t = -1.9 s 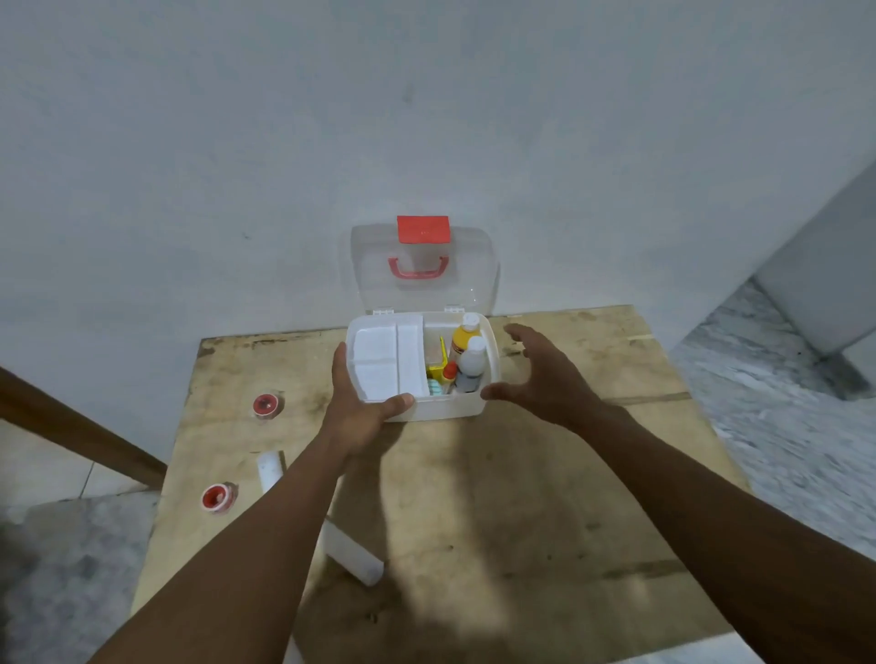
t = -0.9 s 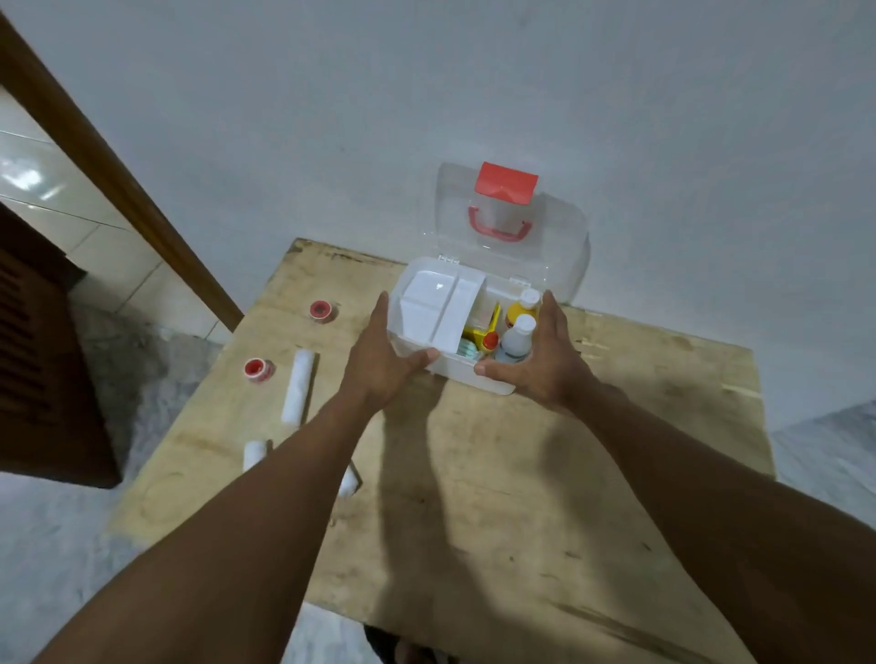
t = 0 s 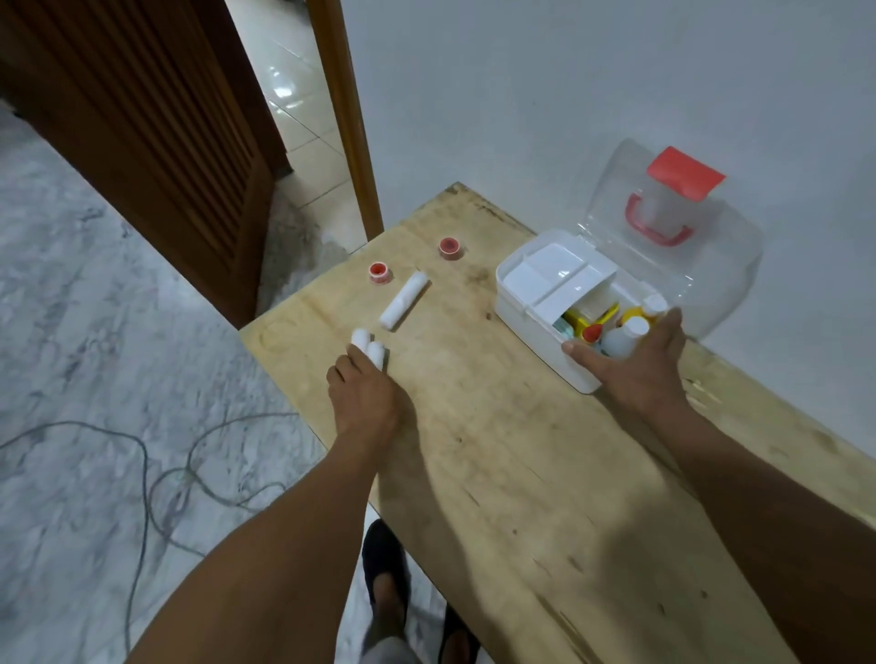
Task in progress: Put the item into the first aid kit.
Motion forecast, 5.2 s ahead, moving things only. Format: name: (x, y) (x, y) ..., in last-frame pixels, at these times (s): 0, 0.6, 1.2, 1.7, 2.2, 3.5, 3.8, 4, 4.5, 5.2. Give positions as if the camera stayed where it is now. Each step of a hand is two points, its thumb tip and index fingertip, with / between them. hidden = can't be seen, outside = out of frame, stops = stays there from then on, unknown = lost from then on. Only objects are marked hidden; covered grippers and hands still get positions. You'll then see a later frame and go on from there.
white bandage roll: (375, 359) (440, 341) (569, 228) (598, 305) (602, 299) (593, 349) stops
white bandage roll: (359, 344) (459, 299) (585, 242) (590, 331) (611, 355) stops
long white gauze roll: (402, 300) (402, 300) (402, 300) (402, 300) (402, 300) (402, 300) (402, 300) (402, 300) (401, 299) (438, 275)
left hand: (377, 387)/(353, 363) (448, 348)/(434, 339) (578, 276)/(574, 270) (583, 331)/(601, 324) (600, 304)/(606, 317) (585, 336)/(596, 337) (567, 304)/(591, 302) (475, 291)/(493, 278) (402, 306)/(414, 263) (434, 289)/(459, 241)
right hand: (566, 344)/(672, 302) (565, 343)/(681, 301) (561, 342)/(672, 294) (566, 359)/(660, 302) (566, 363)/(649, 307) (569, 363)/(659, 298) (564, 359)/(657, 295) (564, 361)/(652, 306) (566, 367)/(635, 292) (569, 366)/(647, 295)

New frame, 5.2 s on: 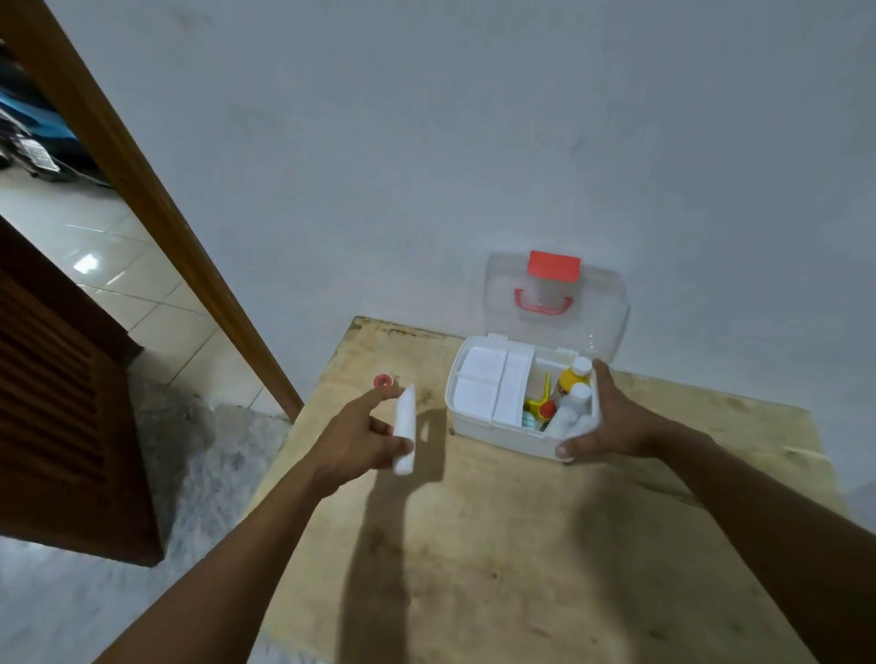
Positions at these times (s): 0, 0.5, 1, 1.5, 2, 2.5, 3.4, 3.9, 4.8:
long white gauze roll: (404, 430) (498, 378) (507, 390) stops
red and white tape roll: (385, 382) (385, 382) (385, 382) (385, 382) (385, 382) (385, 382) (409, 360) (494, 351) (490, 352)
left hand: (409, 446)/(408, 390) (506, 393)/(506, 347) (516, 405)/(512, 359) (508, 391)/(502, 353) (365, 492)/(373, 474) (368, 424)/(333, 389) (414, 370)/(413, 343) (485, 356)/(496, 347) (511, 380)/(494, 367)
right hand: (556, 455)/(574, 362) (558, 454)/(581, 357) (554, 453)/(581, 353) (554, 454)/(577, 358) (554, 459)/(575, 358) (549, 451)/(570, 350) (553, 450)/(580, 351) (548, 444)/(582, 345) (548, 443)/(576, 354)

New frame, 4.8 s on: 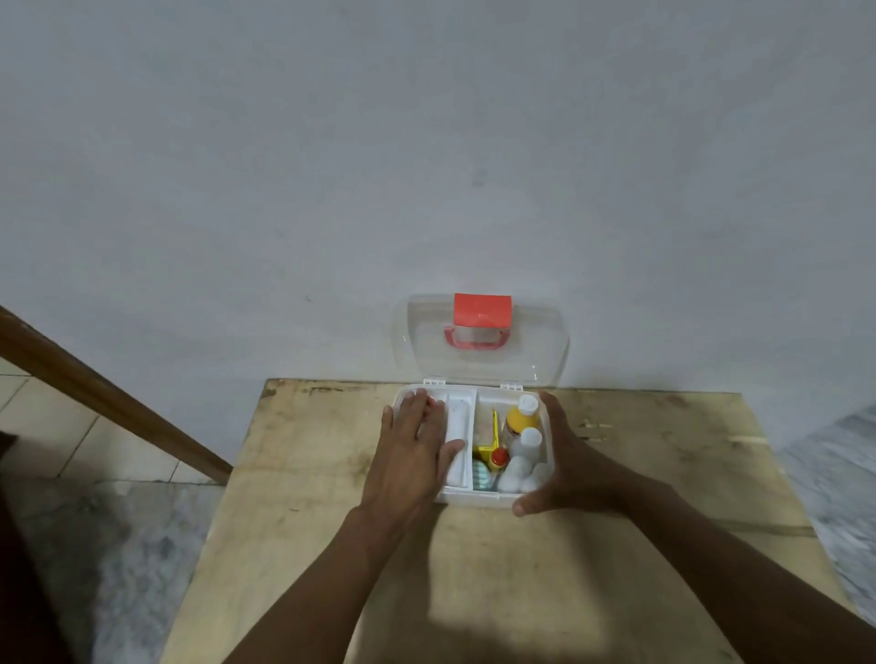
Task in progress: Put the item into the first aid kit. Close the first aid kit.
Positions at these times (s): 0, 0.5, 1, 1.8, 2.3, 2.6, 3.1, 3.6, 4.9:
clear first aid kit with red handle: (476, 408) (476, 408) (476, 408) (469, 413) (471, 413) (470, 436) (463, 447) (471, 445) (467, 452)
left hand: (457, 438)/(435, 419) (436, 470)/(391, 415) (466, 502)/(421, 432) (453, 496)/(412, 433) (454, 490)/(406, 426) (456, 496)/(404, 427) (453, 498)/(396, 437) (434, 505)/(397, 452) (456, 521)/(401, 437)
right hand: (510, 509)/(522, 394) (513, 512)/(526, 393) (519, 516)/(524, 388) (498, 346)/(495, 295) (477, 310)/(477, 300) (477, 353)/(496, 362) (479, 452)/(480, 454) (483, 499)/(479, 468) (479, 514)/(528, 448)

